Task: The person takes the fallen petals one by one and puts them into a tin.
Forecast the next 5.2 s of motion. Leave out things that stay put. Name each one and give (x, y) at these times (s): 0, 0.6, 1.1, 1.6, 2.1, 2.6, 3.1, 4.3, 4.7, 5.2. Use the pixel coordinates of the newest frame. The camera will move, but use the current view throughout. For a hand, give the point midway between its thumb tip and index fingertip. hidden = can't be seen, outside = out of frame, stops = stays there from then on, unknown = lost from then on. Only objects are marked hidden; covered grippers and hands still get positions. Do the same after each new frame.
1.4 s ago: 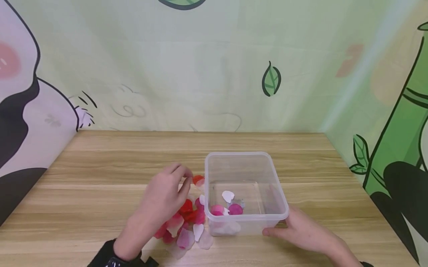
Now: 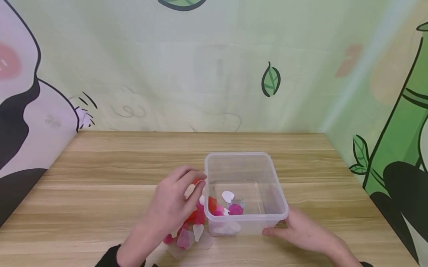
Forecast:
red fabric petal: (193, 217) (193, 217) (193, 215) (194, 214) (195, 204) (195, 194) (200, 171) (227, 202) stops
left hand: (204, 179) (195, 186) (193, 207) (194, 210) (192, 206) (194, 194) (197, 175) (201, 181) (193, 186) (185, 196)

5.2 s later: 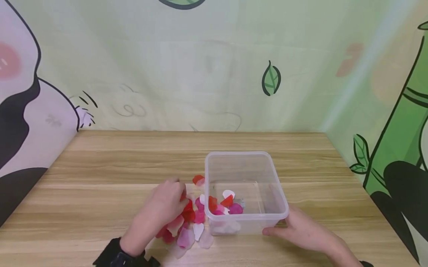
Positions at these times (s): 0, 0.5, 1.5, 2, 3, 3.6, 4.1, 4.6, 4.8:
red fabric petal: (188, 206) (187, 205) (186, 201) (191, 187) (213, 180) (216, 211) stops
left hand: (186, 196) (184, 200) (184, 195) (187, 186) (205, 183) (209, 183) (198, 180) (180, 201) (176, 204)

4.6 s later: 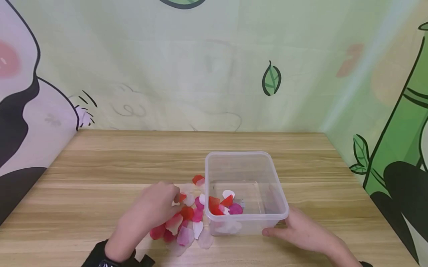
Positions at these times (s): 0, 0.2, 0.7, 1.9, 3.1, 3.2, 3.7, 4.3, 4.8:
pink and cream petal: (174, 223) (174, 223) (174, 223) (175, 215) (186, 169) (186, 167) (186, 172) (183, 181) (189, 172)
orange-red petal with pale edge: hidden hidden hidden hidden (187, 180) (188, 178) (186, 185) (179, 198) (179, 198)
left hand: (180, 201) (176, 204) (173, 209) (173, 200) (177, 167) (178, 166) (178, 168) (178, 175) (182, 169)

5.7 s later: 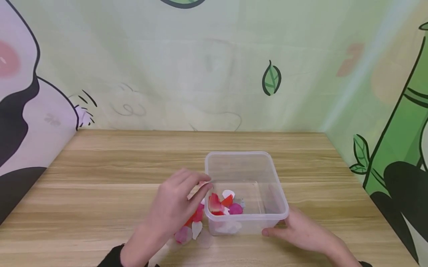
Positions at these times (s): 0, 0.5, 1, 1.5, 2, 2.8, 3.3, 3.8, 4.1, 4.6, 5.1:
pink and cream petal: (215, 202) (222, 211) stops
orange-red petal with pale edge: hidden hidden hidden hidden hidden hidden hidden (190, 197) (195, 181) (206, 182) (218, 196)
left hand: (209, 182) (200, 179) (190, 200) (188, 208) (188, 207) (184, 208) (183, 205) (185, 189) (187, 176) (197, 176) (211, 185)

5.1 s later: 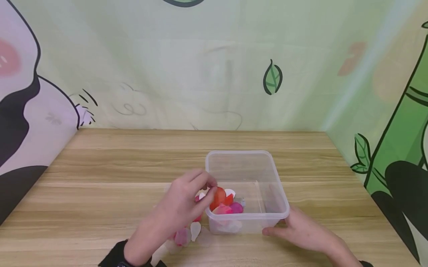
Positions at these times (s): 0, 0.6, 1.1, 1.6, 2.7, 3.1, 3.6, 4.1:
red fabric petal: (189, 213) (189, 213) (189, 213) (189, 213) (188, 211) (188, 204) (194, 190) (192, 186)
left hand: (212, 184) (203, 178) (194, 190) (189, 204) (187, 203) (186, 200) (189, 186) (189, 183)

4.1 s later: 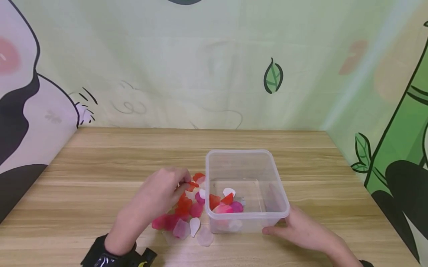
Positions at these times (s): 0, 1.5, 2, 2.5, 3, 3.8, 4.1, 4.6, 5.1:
red fabric petal: (193, 185) (216, 199) (216, 192) stops
orange-red fabric petal: (185, 203) (185, 203) (185, 203) (185, 203) (185, 203) (186, 207) (186, 204) (190, 191) (197, 174)
left hand: (189, 182) (216, 184) (204, 174) (195, 183) (186, 195) (185, 196) (185, 193) (188, 182) (192, 169)

